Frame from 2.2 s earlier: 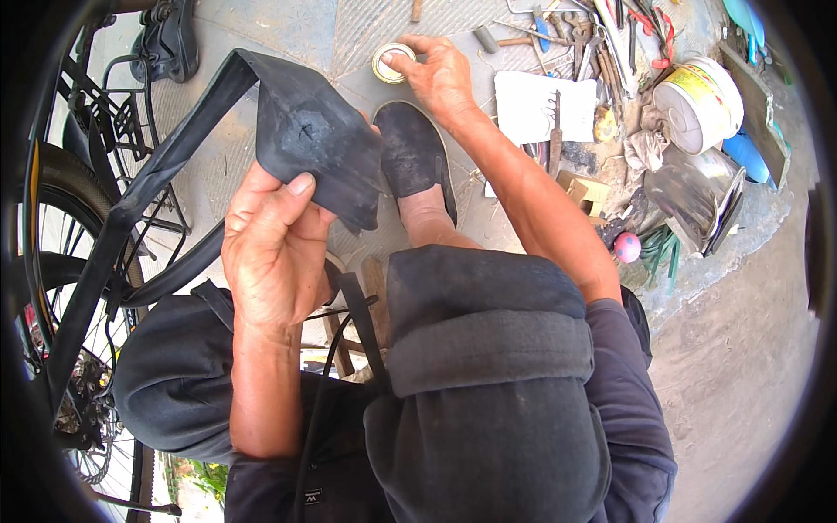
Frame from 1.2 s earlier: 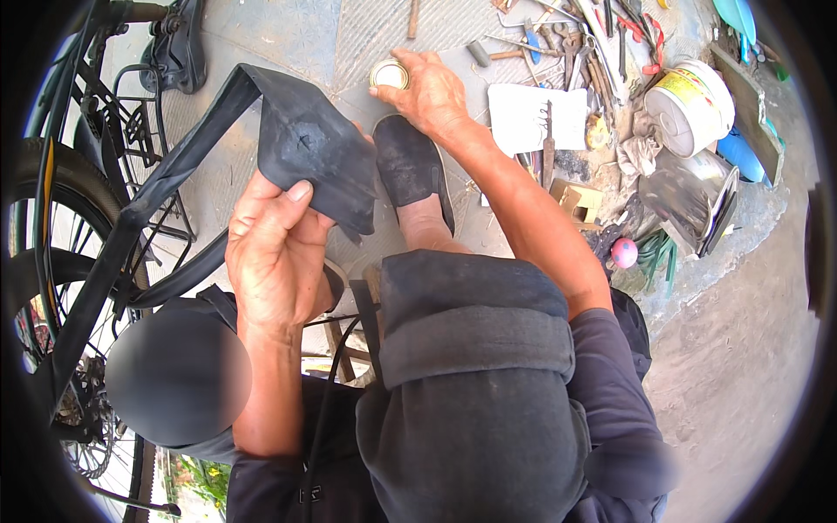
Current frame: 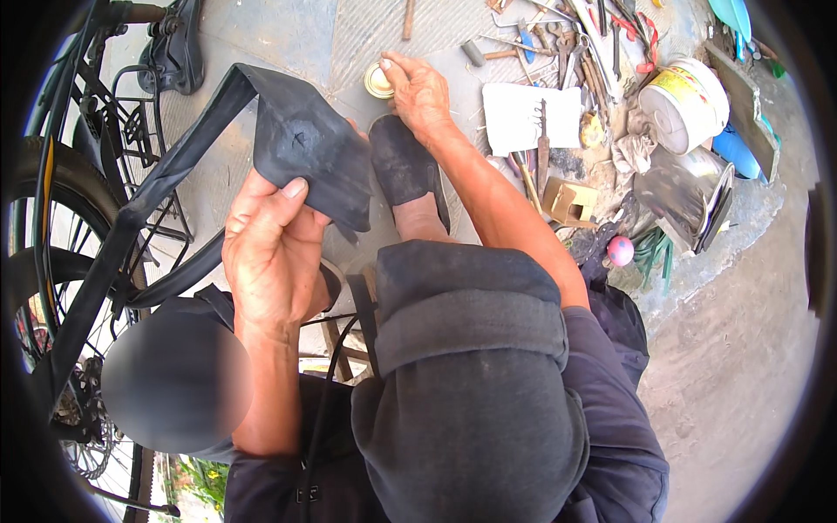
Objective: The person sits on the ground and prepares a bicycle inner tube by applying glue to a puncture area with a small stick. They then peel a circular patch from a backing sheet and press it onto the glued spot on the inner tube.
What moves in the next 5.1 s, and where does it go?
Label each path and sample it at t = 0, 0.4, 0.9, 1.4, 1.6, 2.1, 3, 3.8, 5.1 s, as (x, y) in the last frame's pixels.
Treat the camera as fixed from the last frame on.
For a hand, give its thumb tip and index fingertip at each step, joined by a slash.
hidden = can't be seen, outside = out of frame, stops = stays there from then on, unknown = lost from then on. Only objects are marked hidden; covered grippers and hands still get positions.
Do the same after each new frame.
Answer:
black bicycle inner tube: (299, 137) (299, 137) (298, 136) (308, 135) (279, 144) (273, 142) (271, 233) outside (147, 495)
foil backing strip of patches: hidden hidden hidden hidden (494, 175) (494, 175) hidden (570, 346) outside
right hand: (381, 66)/(384, 58) (382, 67)/(378, 65) (389, 68)/(404, 56) (442, 148)/(438, 148) (452, 168)/(452, 169) (494, 192)/(495, 196) (478, 194)/(477, 191) (605, 345)/(613, 305) outside

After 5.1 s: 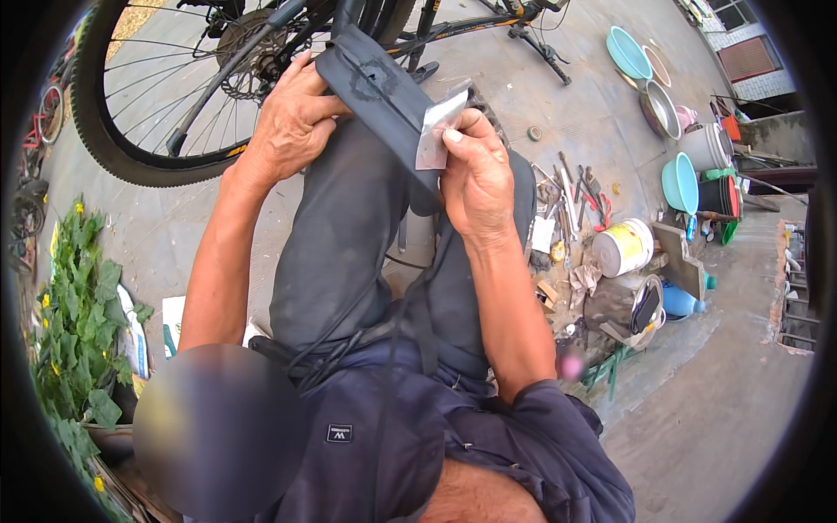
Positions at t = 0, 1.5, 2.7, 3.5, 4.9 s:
black bicycle inner tube: (370, 82) (378, 157) (387, 158) (405, 136) (384, 157)
foil backing strip of patches: (439, 131) (444, 179) (502, 116) (536, 133) (509, 149)
left hand: (326, 111)/(351, 100) (386, 89)/(372, 106) (365, 143)/(345, 132) (390, 118)/(376, 118) (346, 126)/(320, 121)
right hand: (445, 134)/(441, 127) (456, 179)/(450, 176) (518, 117)/(510, 111) (551, 136)/(544, 134) (525, 150)/(517, 147)

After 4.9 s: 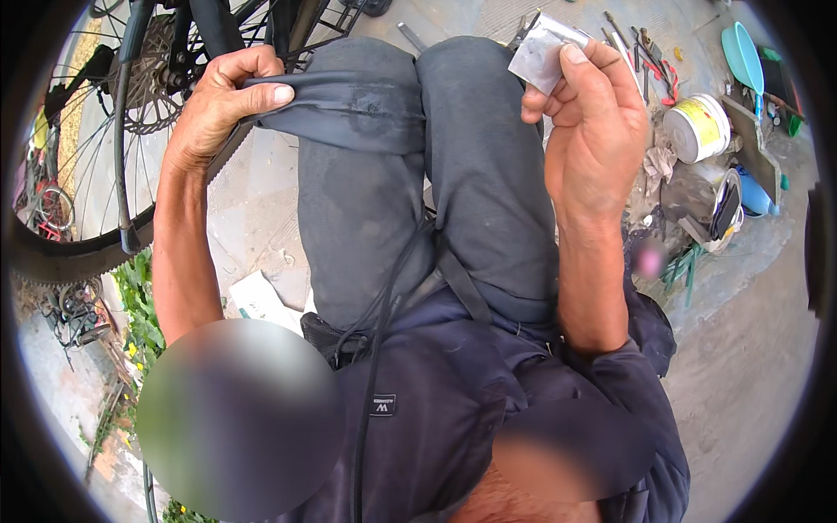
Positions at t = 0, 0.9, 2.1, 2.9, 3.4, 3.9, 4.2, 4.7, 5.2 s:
black bicycle inner tube: (364, 105) (372, 98) (369, 104) (374, 89) (370, 91) (366, 104) (366, 100) (366, 91) (374, 92)
foil backing strip of patches: (545, 52) (508, 26) (265, 35) (297, 4) outside outside outside (559, 85) (547, 214)
left hand: (290, 95)/(262, 100) (281, 116)/(301, 138) (312, 82)/(293, 107) (308, 137)/(326, 91) (339, 105)/(328, 85) (334, 85)/(331, 72) (330, 87)/(329, 73) (321, 97)/(316, 82) (518, 159)/(547, 194)
right hand: (573, 54)/(557, 46) (532, 18)/(515, 13) (292, 41)/(299, 24) outside outside outside outside/(499, 4) (588, 87)/(579, 78) (549, 260)/(556, 256)

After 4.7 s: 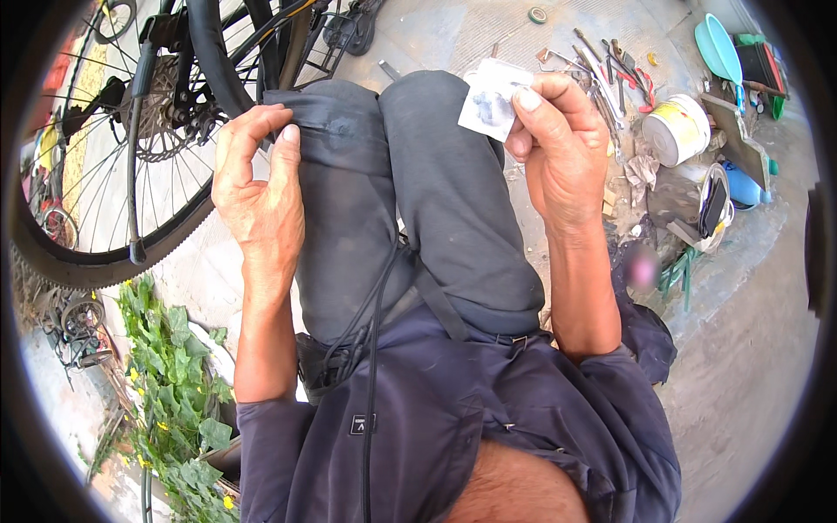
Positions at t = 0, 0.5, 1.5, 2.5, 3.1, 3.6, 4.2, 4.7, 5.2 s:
foil backing strip of patches: (493, 99) (499, 219) (509, 252) (499, 239) (450, 240) (416, 252) (393, 285) (400, 283) (388, 278)
round rubber patch: hidden hidden (505, 246) (487, 254) (368, 233) (348, 255) (367, 278) (375, 269) (380, 266)
left hand: (297, 132)/(292, 119) (463, 171)/(503, 203) (488, 239)/(487, 199) (481, 252)/(481, 255) (361, 220)/(366, 224) (335, 242)/(345, 245) (339, 274)/(358, 258) (341, 278)/(359, 270) (358, 278)/(367, 281)
right hand: (519, 96)/(513, 90) (505, 263)/(512, 258) (531, 228)/(527, 192) (520, 239)/(515, 189) (520, 247)/(508, 230) (489, 268)/(469, 240) (390, 270)/(387, 254) (398, 259)/(400, 257) (404, 277)/(401, 261)

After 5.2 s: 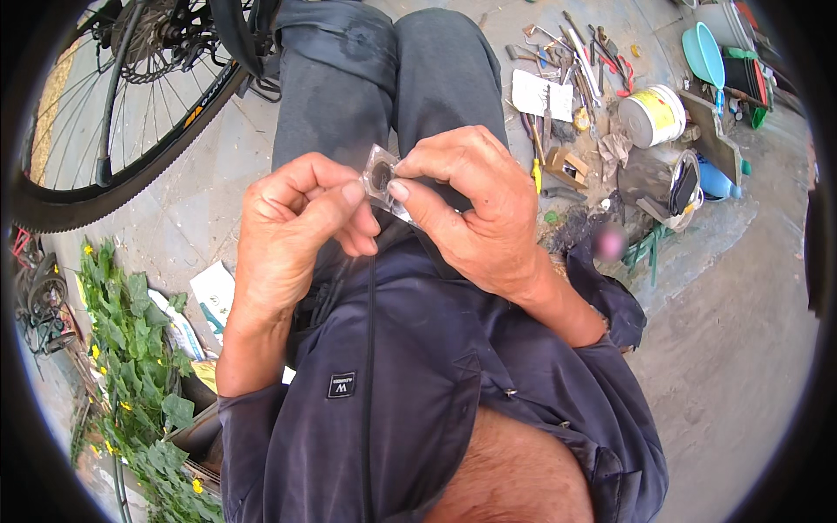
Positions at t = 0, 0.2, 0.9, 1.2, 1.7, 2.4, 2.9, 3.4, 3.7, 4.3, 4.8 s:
foil backing strip of patches: (388, 187) (380, 178) (388, 179) (400, 163) (393, 196) (398, 220) (402, 224) (400, 221) (414, 215) (405, 179) (401, 177)
round rubber patch: (381, 174) (378, 174) (388, 179) (391, 182) (396, 187) (403, 194) (413, 191) (419, 188) (418, 171) (412, 175) (405, 180)
left hand: (355, 187)/(364, 192) (366, 192)/(374, 194) (372, 197)/(379, 197) (376, 196)/(380, 201) (378, 202)/(382, 204) (353, 187)/(368, 191) (349, 184)/(364, 191) (345, 190)/(357, 196) (388, 191)/(387, 160) (403, 192)/(371, 127) (386, 183)/(378, 174)
right hand: (405, 188)/(407, 165) (389, 206)/(393, 178) (406, 187)/(404, 181) (398, 196)/(400, 185) (401, 198)/(397, 199) (422, 180)/(405, 188) (439, 181)/(420, 183) (449, 178)/(430, 178) (447, 166)/(430, 164) (415, 184)/(405, 182) (414, 189)/(403, 187)

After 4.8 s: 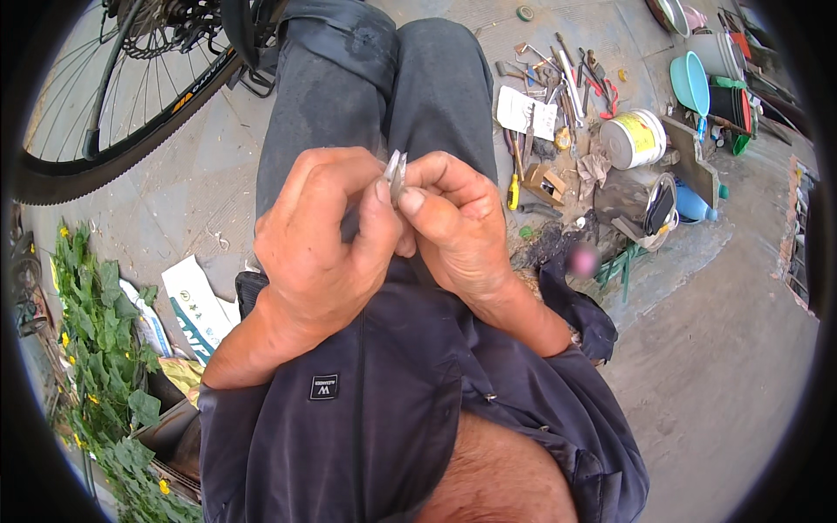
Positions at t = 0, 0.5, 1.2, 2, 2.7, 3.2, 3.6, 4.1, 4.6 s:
foil backing strip of patches: (394, 177) (396, 185) (375, 167) (387, 175) (385, 173) (391, 179) (382, 292) (452, 207) hidden
round rubber patch: (398, 179) (430, 175) (398, 169) (401, 159) (405, 154) (420, 166) (428, 145) (436, 126) (474, 122)
left hand: (379, 181)/(372, 170) (370, 179)/(376, 181) (391, 179)/(379, 95) (379, 194)/(376, 152) (375, 175)/(376, 149) (375, 176)/(383, 165) (384, 188)/(396, 181) (411, 216)/(426, 214) (432, 169)/(430, 155)
right hand: (404, 190)/(393, 187) (456, 180)/(440, 174) (421, 183)/(407, 171) (432, 166)/(410, 165) (427, 168)/(408, 174) (432, 201)/(462, 157) (429, 186)/(428, 170) (439, 116)/(433, 117) (503, 114)/(479, 106)

